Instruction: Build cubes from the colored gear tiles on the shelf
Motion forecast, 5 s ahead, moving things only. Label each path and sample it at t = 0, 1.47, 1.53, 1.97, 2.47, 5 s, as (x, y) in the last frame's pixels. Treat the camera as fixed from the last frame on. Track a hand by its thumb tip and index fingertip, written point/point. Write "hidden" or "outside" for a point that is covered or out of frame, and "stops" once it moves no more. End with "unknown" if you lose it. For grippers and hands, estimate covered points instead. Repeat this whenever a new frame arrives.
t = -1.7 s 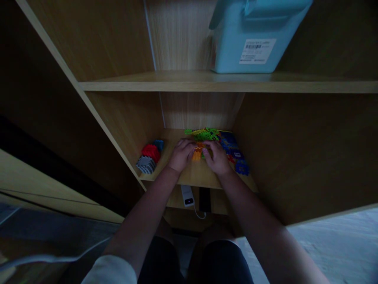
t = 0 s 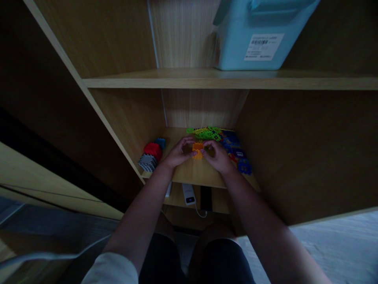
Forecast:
left hand: (197, 154)/(193, 140) (186, 137)/(188, 145) stops

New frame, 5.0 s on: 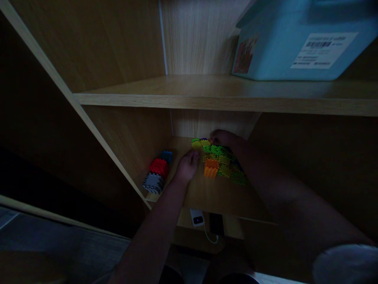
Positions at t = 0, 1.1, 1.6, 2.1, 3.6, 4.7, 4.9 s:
orange gear tile with white center: hidden (221, 134) (222, 136) hidden (225, 134) (238, 135) (239, 144)
right hand: (211, 145)/(213, 144) (221, 136)/(220, 136) (222, 139)/(222, 139) unknown

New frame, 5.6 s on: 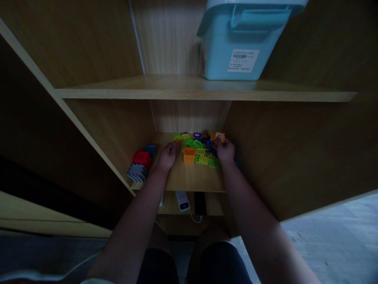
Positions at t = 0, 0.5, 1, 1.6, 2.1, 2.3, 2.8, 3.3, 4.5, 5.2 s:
orange gear tile with white center: (216, 137) (219, 137) (209, 142) (206, 143) hidden hidden hidden hidden hidden hidden
left hand: (175, 144)/(177, 150) (175, 144)/(177, 150) (176, 143)/(177, 150) (186, 152)/(183, 148) (189, 158)/(184, 147) stops

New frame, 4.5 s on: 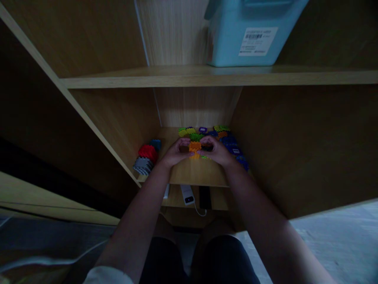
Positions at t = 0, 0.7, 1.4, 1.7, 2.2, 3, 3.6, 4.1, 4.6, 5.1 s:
stack of orange gear tiles: (195, 147) (195, 147) (196, 145) (195, 147) (196, 145) (195, 146) (196, 145) (185, 147) (181, 164) (182, 164)
left hand: (194, 155)/(190, 142) (194, 155)/(190, 142) (195, 156)/(191, 142) (195, 156)/(191, 142) (195, 157)/(192, 143) (195, 157)/(192, 143) (194, 153)/(189, 140) (165, 138)/(170, 135) stops
right hand: (197, 152)/(201, 143) (197, 152)/(202, 143) (197, 150)/(203, 141) (197, 153)/(201, 144) (197, 151)/(202, 142) (197, 154)/(201, 143) (198, 151)/(203, 142) (187, 154)/(192, 145) (184, 171)/(185, 161) (203, 149)/(204, 147)

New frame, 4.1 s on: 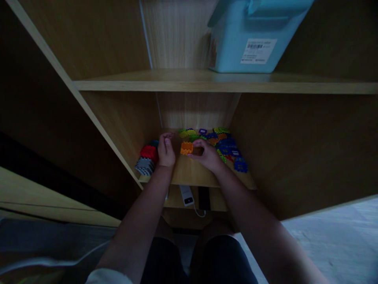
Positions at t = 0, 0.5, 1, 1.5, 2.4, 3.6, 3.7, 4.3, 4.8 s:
stack of orange gear tiles: (187, 148) (182, 164) stops
orange gear tile with white center: hidden (207, 144) (207, 144) (205, 144) (196, 150) stops
right hand: (189, 155)/(194, 146) (185, 172)/(186, 162) (204, 150)/(205, 149) (208, 147)/(210, 147) (198, 155)/(201, 149) (206, 146)/(205, 146) (209, 145)/(206, 144) (214, 148)/(211, 148) (209, 146)/(211, 144)

